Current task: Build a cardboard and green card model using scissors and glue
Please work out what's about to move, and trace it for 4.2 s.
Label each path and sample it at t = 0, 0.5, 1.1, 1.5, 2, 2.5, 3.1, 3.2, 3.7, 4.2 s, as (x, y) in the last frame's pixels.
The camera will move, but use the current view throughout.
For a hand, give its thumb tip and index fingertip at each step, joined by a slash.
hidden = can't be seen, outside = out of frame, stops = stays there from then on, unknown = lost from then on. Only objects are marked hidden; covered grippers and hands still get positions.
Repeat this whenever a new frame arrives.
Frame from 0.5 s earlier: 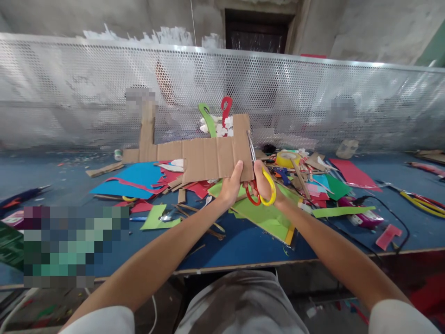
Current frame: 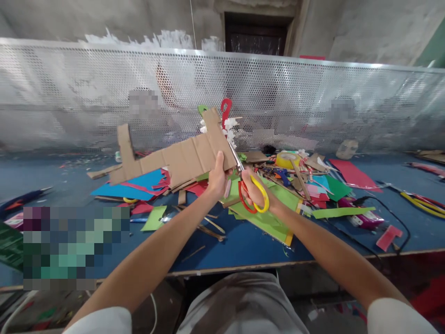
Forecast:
large notched brown cardboard sheet: (182, 158) (183, 121) (204, 111) (233, 138) (294, 140) (283, 151) (263, 153) stops
thin brown cardboard strip: hidden hidden hidden hidden hidden (229, 187) (239, 166) (239, 166) (240, 166) (243, 161)
left hand: (222, 150)/(230, 160) (216, 160)/(211, 151) (217, 154)/(207, 141) (232, 163)/(228, 153) (237, 185)/(242, 184) (233, 179)/(238, 181) (228, 171)/(228, 170) (227, 169)/(227, 168) (226, 168)/(225, 165) (223, 163)/(225, 163)

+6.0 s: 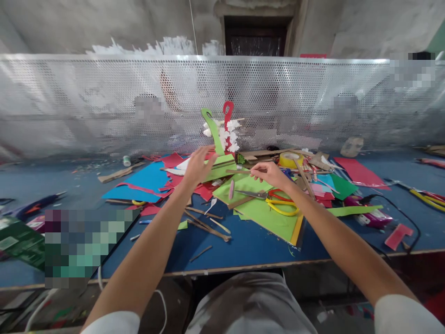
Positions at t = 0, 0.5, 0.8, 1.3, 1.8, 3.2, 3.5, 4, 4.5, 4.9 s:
green card and cardboard model with hooked neck: (220, 162) (218, 168) (223, 167) (227, 170) (228, 171) (233, 170) stops
left hand: (217, 157)/(216, 151) (211, 171)/(205, 165) (216, 179)/(212, 165) (219, 186)/(218, 162) (225, 187)/(223, 164) (223, 178)/(217, 179) (222, 178)/(217, 179) (221, 177)/(216, 175) (222, 179)/(216, 175) (218, 176)/(217, 174)
right hand: (250, 172)/(251, 176) (255, 171)/(254, 169) (252, 172)/(250, 170) (246, 176)/(247, 174) (243, 174)/(251, 173) (247, 171)/(252, 169) stops

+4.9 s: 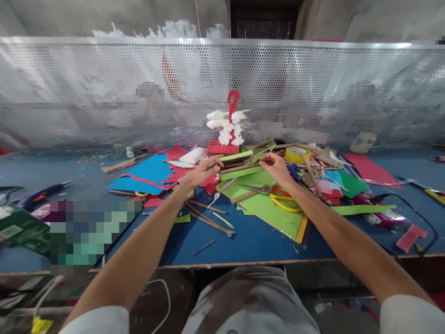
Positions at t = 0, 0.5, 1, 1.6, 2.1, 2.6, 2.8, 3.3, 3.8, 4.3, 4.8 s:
thin brown cardboard strip: (242, 165) (241, 166) (240, 165) (241, 167) (239, 171) (240, 171) (240, 170) (240, 175) stops
left hand: (222, 169)/(221, 168) (224, 175)/(221, 168) (224, 168)/(221, 168) (231, 171)/(232, 168) (237, 175)/(234, 175) (238, 175)/(237, 173) (237, 176)/(236, 174) (233, 176)/(237, 172) (231, 178)/(238, 170) (230, 174)/(233, 176) (227, 178)/(227, 174)
right hand: (259, 163)/(261, 162) (257, 165)/(258, 165) (255, 164)/(257, 164) (253, 164)/(255, 165) (248, 171)/(249, 170) (243, 174)/(247, 175) (243, 175)/(247, 176) (248, 177)/(247, 177) (249, 178)/(249, 179) (246, 179)/(251, 183) (254, 177)/(251, 176)

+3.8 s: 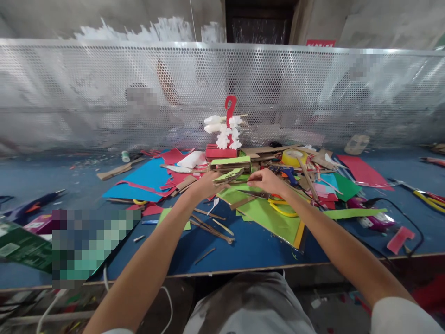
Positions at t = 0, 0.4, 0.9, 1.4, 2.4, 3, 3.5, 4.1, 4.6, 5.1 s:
green card and cardboard model with hooked neck: (231, 169) (231, 168) (231, 168) (231, 168) (231, 168) (231, 160) (238, 163) (236, 165) stops
thin brown cardboard strip: (238, 182) (239, 183) (241, 181) (242, 181) (253, 187) stops
blue hot glue gun: (289, 174) (289, 174) (289, 174) (289, 174) (289, 174) (289, 174) (288, 170) (282, 161) (282, 164) (279, 164)
left hand: (229, 184)/(236, 175) (228, 181)/(232, 182) (226, 184)/(226, 180) unknown
right hand: (247, 184)/(247, 184) (245, 185)/(249, 189) (252, 183)/(249, 181) (256, 182)/(253, 182) (271, 187)/(269, 187) (282, 168)/(291, 172) (283, 175)/(294, 179) (280, 172)/(283, 165) (275, 166)/(281, 166) (272, 167)/(279, 168)

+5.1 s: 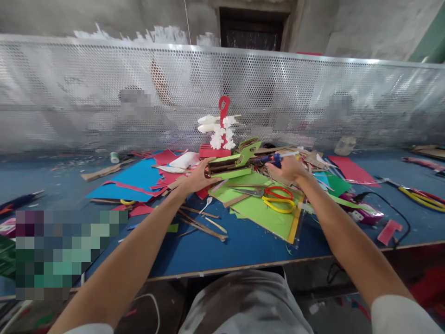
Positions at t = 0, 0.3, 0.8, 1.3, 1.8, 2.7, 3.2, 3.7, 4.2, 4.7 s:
green card and cardboard model with hooked neck: (231, 165) (231, 165) (231, 164) (231, 164) (231, 164) (231, 165) (231, 165) (238, 161) (242, 162) (241, 162)
blue hot glue gun: (272, 161) (271, 160) (273, 159) (273, 160) (272, 160) (273, 159) (274, 159) (257, 167) (243, 174) (243, 175)
left hand: (221, 178)/(216, 159) (221, 178)/(216, 159) (221, 178)/(216, 159) (221, 178)/(216, 159) (221, 178)/(216, 159) (221, 178)/(216, 159) (221, 178)/(216, 159) (228, 176)/(222, 157) (231, 179)/(226, 158) (231, 178)/(225, 157)
right hand: (265, 164)/(273, 166) (266, 165)/(274, 168) (267, 163)/(274, 163) (266, 165)/(273, 166) (267, 163)/(273, 162) (267, 164)/(274, 164) (267, 164)/(276, 165) (252, 171)/(258, 171) (237, 177)/(244, 177) (237, 178)/(245, 179)

